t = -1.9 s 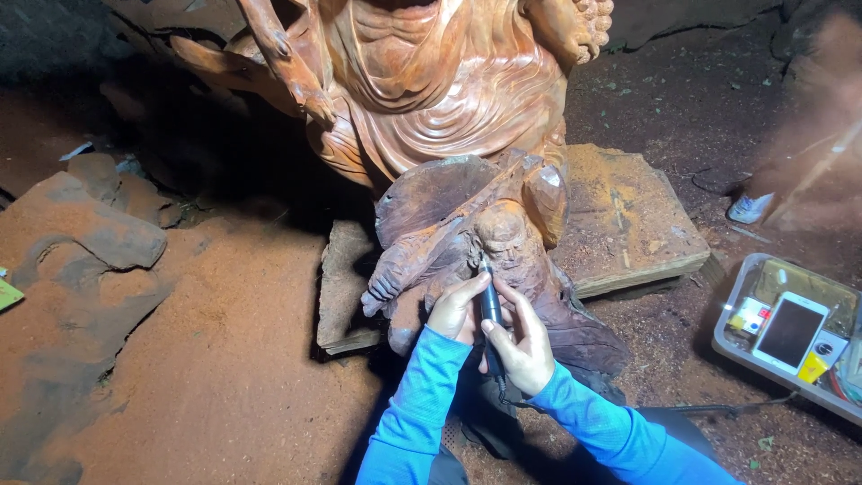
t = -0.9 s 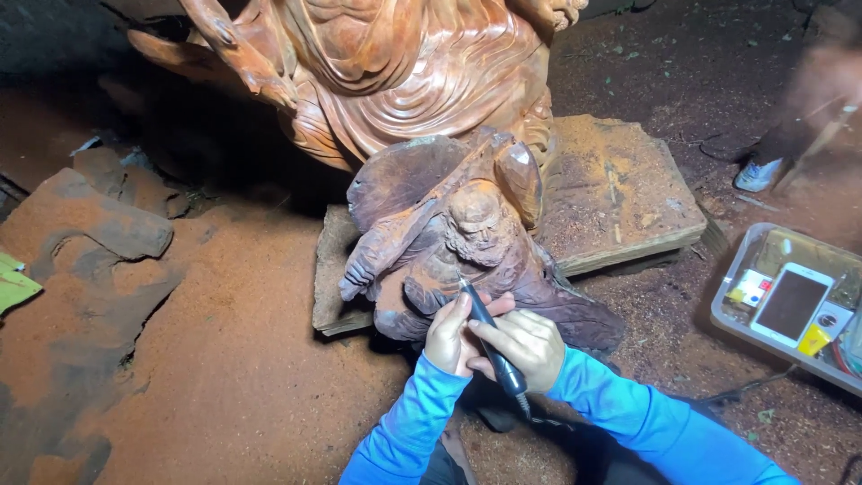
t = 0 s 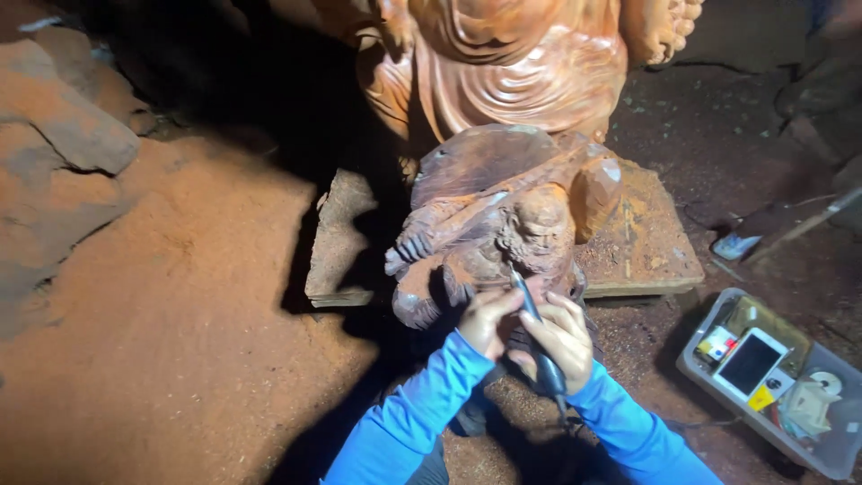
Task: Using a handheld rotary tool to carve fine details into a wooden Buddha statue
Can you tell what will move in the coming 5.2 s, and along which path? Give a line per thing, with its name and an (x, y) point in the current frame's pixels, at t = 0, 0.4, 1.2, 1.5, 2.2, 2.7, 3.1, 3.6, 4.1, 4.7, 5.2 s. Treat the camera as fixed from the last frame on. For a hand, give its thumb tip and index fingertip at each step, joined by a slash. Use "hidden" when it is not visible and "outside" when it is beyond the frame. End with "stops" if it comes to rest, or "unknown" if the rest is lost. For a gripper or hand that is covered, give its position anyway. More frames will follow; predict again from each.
black handheld rotary carving tool: (537, 335) (512, 330) (501, 320) (508, 313) (528, 317) (537, 317) (541, 317) (535, 314) stops
left hand: (527, 284)/(538, 288) (505, 290)/(504, 307) (496, 270)/(504, 281) (509, 265)/(513, 275) (518, 270)/(525, 279) (511, 279)/(526, 272) (515, 281)/(531, 280) (513, 278)/(527, 270) (510, 278)/(524, 270) (508, 278)/(523, 268) (511, 281)/(529, 290)
right hand: (510, 352)/(520, 313) (491, 365)/(498, 331) (478, 328)/(479, 312) (484, 322)/(485, 307) (504, 328)/(506, 311) (523, 328)/(524, 314) (528, 329)/(530, 314) (523, 325)/(524, 311) (517, 327)/(520, 310) stops

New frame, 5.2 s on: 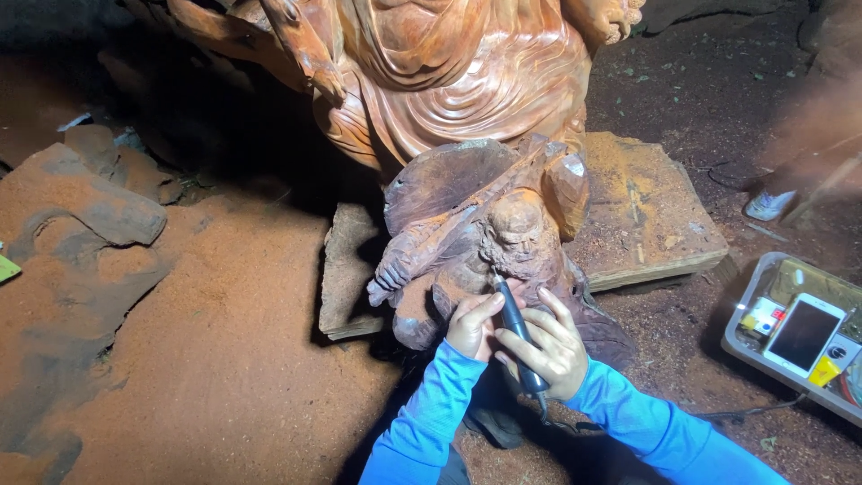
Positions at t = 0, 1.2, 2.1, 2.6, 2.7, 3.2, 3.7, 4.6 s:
left hand: (498, 299)/(517, 306) (505, 304)/(523, 311) (505, 299)/(522, 289) (509, 303)/(522, 300) (513, 312)/(525, 296) (517, 290)/(517, 306) (513, 290)/(517, 300) (520, 290)/(522, 300)
right hand: (501, 351)/(498, 333) (507, 355)/(507, 337) (516, 347)/(515, 295) (523, 346)/(520, 298) (527, 353)/(523, 304) (522, 335)/(517, 291) (518, 331)/(511, 288) (522, 332)/(518, 287)

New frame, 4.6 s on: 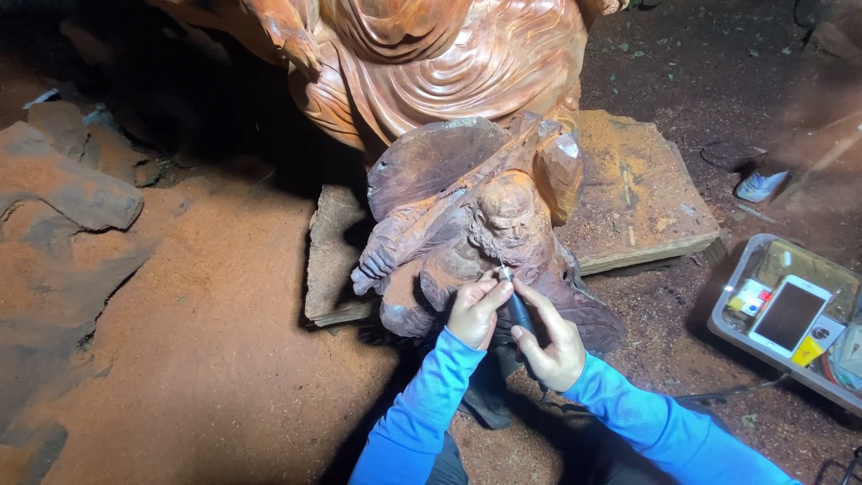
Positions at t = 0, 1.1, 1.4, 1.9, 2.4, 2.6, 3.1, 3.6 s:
black handheld rotary carving tool: (521, 319) (516, 313) (515, 312) (514, 309) (518, 311) (514, 308) (518, 312) (570, 315)
left hand: (515, 283)/(518, 293) (506, 275)/(509, 287) (505, 272)/(509, 283) (505, 271)/(509, 279) (508, 275)/(512, 286) (505, 271)/(510, 278) (510, 276)/(512, 289) (527, 319)/(532, 300)
right hand: (517, 328)/(513, 281) (512, 320)/(508, 276) (511, 318)/(507, 272) (511, 315)/(507, 269) (515, 318)/(511, 273) (508, 315)/(507, 268) (515, 319)/(515, 273) (568, 334)/(579, 284)

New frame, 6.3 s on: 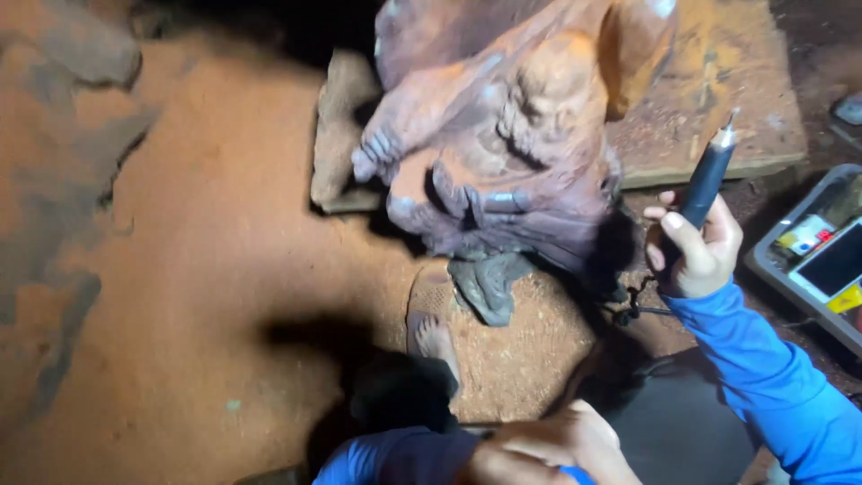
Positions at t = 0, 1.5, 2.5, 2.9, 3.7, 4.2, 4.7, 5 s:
black handheld rotary carving tool: (698, 193) (570, 197) (585, 201) (596, 194) (553, 239) (537, 220) (530, 218) (528, 221)
left hand: outside (561, 188)/(558, 204) (580, 196)/(584, 203) (576, 192)/(582, 182) (563, 202)/(566, 218) (536, 180)/(542, 189) (527, 183)/(535, 192) (524, 187)/(530, 192)
right hand: (672, 224)/(670, 200) (560, 216)/(576, 170) (570, 219)/(596, 176) (588, 213)/(604, 171) (535, 253)/(554, 205) (523, 238)/(539, 189) stops

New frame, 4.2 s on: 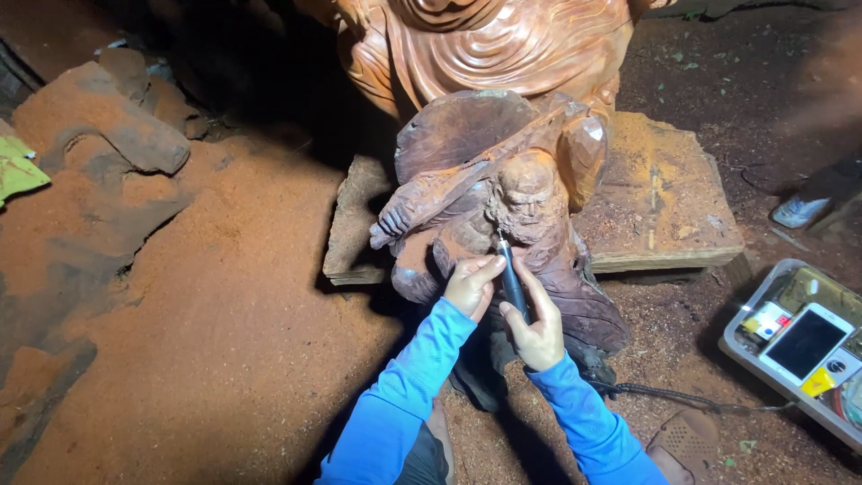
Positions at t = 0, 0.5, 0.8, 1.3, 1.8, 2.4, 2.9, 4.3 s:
black handheld rotary carving tool: (513, 287) (507, 286) (506, 288) (496, 289) (490, 292) (489, 292) (496, 292) (487, 292)
left hand: (509, 253)/(515, 260) (502, 256)/(510, 263) (501, 259)/(507, 264) (491, 261)/(498, 265) (486, 264)/(493, 273) (486, 263)/(492, 273) (494, 268)/(500, 275) (485, 262)/(489, 269)
right hand: (503, 304)/(514, 262) (500, 303)/(511, 262) (499, 306)/(510, 263) (489, 309)/(499, 266) (483, 311)/(492, 268) (480, 312)/(489, 268) (485, 314)/(495, 271) (478, 310)/(489, 268)

